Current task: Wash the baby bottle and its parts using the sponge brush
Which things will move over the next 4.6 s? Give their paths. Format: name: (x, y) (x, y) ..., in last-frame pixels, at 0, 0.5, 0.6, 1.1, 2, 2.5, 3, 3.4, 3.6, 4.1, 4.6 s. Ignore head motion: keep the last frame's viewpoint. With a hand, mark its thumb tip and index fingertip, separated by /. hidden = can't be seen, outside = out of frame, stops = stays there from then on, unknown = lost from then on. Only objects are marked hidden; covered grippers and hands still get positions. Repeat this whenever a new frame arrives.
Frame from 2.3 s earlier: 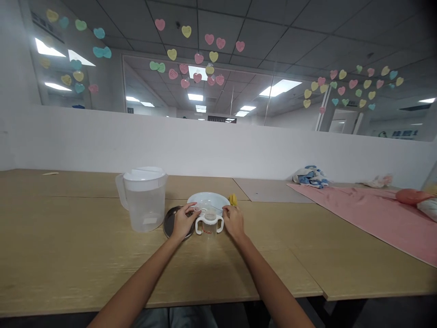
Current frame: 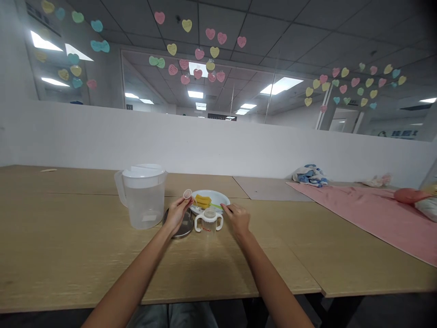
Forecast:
yellow sponge brush with green handle: (214, 206) (212, 206) (213, 206) (212, 206) (224, 198) (220, 201) (215, 202) stops
clear silicone nipple: (188, 194) (188, 195) (189, 196) (184, 196) (181, 207) hidden hidden hidden hidden hidden hidden
left hand: (191, 197)/(192, 197) (192, 199)/(191, 199) (192, 199)/(191, 199) (189, 197)/(186, 198) (188, 208)/(183, 212) (185, 204)/(185, 206) (195, 207)/(195, 207) (197, 209)/(198, 209) (197, 209)/(199, 210) (201, 209)/(202, 209) (193, 203)/(193, 198)
right hand: (223, 204)/(226, 212) (223, 204)/(225, 212) (222, 205)/(225, 212) (224, 204)/(226, 211) (234, 201)/(233, 204) (231, 205)/(227, 204) (225, 203)/(224, 206) (224, 203)/(224, 207) stops

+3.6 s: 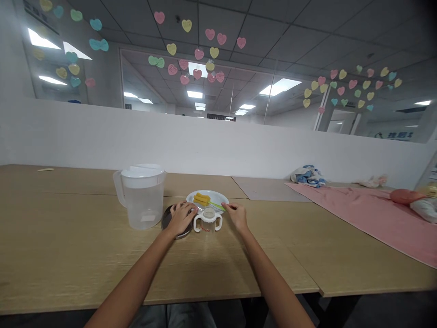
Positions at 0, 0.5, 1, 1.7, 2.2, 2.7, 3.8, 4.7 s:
yellow sponge brush with green handle: (212, 203) (213, 202) (211, 204) (209, 200) (208, 202) (212, 197) (220, 203) (230, 202)
clear plastic bottle cap: hidden hidden (189, 202) (182, 200) (190, 200) (184, 195) hidden hidden
left hand: (197, 209)/(198, 210) (201, 209)/(201, 209) (192, 203)/(192, 198) (188, 203)/(183, 194) (193, 207)/(196, 196) (187, 200)/(180, 189) (178, 210)/(180, 199) (186, 212)/(189, 204)
right hand: (223, 203)/(223, 208) (224, 202)/(223, 208) (222, 202)/(223, 210) (224, 201)/(224, 203) (220, 203)/(220, 206) (227, 200)/(227, 205) (230, 199)/(231, 204) (235, 200)/(233, 202)

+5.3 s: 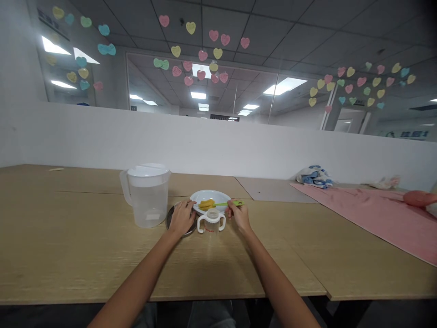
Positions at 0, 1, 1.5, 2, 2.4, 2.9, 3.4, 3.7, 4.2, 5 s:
left hand: (193, 212)/(197, 204) (195, 213)/(199, 207) (198, 216)/(202, 206) (202, 216)/(200, 205) (201, 215)/(201, 207) (202, 213)/(202, 206) (198, 202)/(196, 199) (198, 203)/(194, 197) (192, 199)/(186, 190) (187, 198)/(187, 205)
right hand: (229, 200)/(229, 205) (229, 200)/(227, 203) (231, 198)/(229, 203) (232, 200)/(231, 206) (234, 202)/(232, 206) (237, 200)/(236, 205) (237, 196)/(235, 199) (234, 197)/(233, 199) (231, 200)/(229, 202) (234, 198)/(234, 200)

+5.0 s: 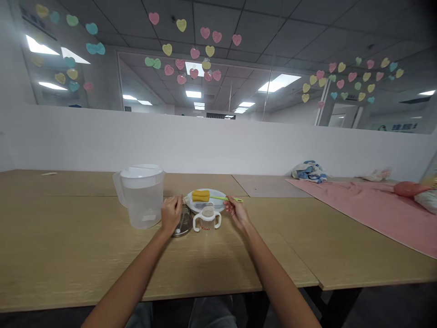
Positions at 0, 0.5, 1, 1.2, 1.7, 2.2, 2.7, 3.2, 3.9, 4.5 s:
yellow sponge brush with green handle: (214, 198) (225, 198) (225, 199) (224, 198) (215, 199) (222, 201) (217, 203) (217, 203) (218, 201) (229, 194)
left hand: (182, 198)/(183, 204) (180, 210)/(177, 212) (181, 206)/(177, 209) (182, 207)/(178, 210) (182, 208)/(179, 211) (183, 205)/(181, 209) (191, 207)/(193, 207) (195, 209)/(199, 202) (197, 209)/(202, 203) (194, 206)/(196, 201)
right hand: (229, 195)/(229, 197) (242, 192)/(239, 198) (233, 196)/(230, 201) (230, 197)/(227, 199) (224, 197)/(221, 200) (226, 197)/(223, 203) (226, 196)/(223, 204) (227, 195)/(222, 201) (228, 194)/(224, 200) (238, 193)/(234, 195)

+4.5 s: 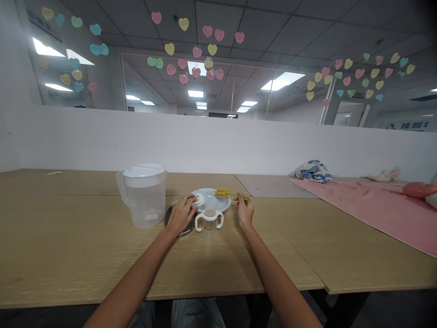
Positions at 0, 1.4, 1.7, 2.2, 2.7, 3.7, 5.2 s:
yellow sponge brush with green handle: (231, 194) (215, 200) (218, 192) (220, 197) (220, 200) (221, 199) (223, 152)
baby bottle with white handles: (209, 221) (209, 221) (209, 221) (209, 221) (209, 221) (220, 226) (197, 167)
white bottle collar ring: (198, 200) (193, 202) (189, 199) (184, 205) (182, 209) (178, 218) (178, 218)
left hand: (196, 206)/(198, 201) (194, 202)/(194, 199) (193, 202)/(190, 192) (184, 203)/(184, 207) (184, 209)/(182, 212) (222, 237)/(220, 212) (196, 173)/(199, 161)
right hand: (240, 193)/(236, 195) (230, 194)/(226, 198) (234, 192)/(229, 195) (237, 192)/(232, 197) (237, 192)/(233, 199) (240, 192)/(236, 199) (236, 135)/(229, 152)

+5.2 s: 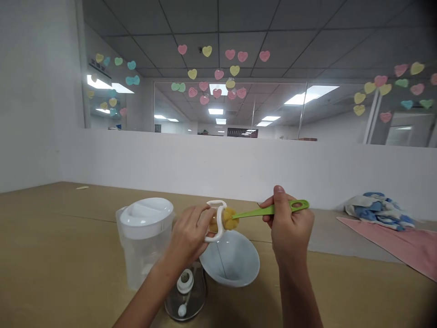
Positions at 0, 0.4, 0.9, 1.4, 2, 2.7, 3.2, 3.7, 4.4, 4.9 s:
yellow sponge brush with green handle: (254, 213) hidden (348, 265) (346, 251) (319, 252) (265, 248) (268, 278) (279, 317) stops
baby bottle with white handles: (210, 222) (222, 242) (215, 249) (214, 250) (237, 316) outside outside stops
clear silicone nipple: (193, 268) (193, 268) (193, 268) (193, 268) (193, 268) (193, 268) hidden hidden (197, 252) (209, 258)
thin wire straw brush: (223, 262) (223, 262) (223, 262) (223, 262) (223, 262) (223, 262) (223, 262) (219, 270) (238, 256) (211, 247)
left hand: (209, 227)/(215, 210) (233, 249)/(222, 227) (218, 254)/(217, 236) (219, 258)/(210, 239) outside/(239, 303) outside/(249, 300) (191, 260)/(193, 260) (190, 267)/(191, 258) (201, 255)/(196, 243) (214, 264)/(215, 258)
right hand: (276, 185)/(263, 208) (248, 202)/(244, 228) (409, 230)/(351, 243) (402, 225)/(360, 237) (317, 224)/(319, 232) (268, 229)/(265, 229) (274, 274)/(271, 275) (219, 265)/(217, 266) (243, 242)/(237, 242) (214, 255)/(213, 248)

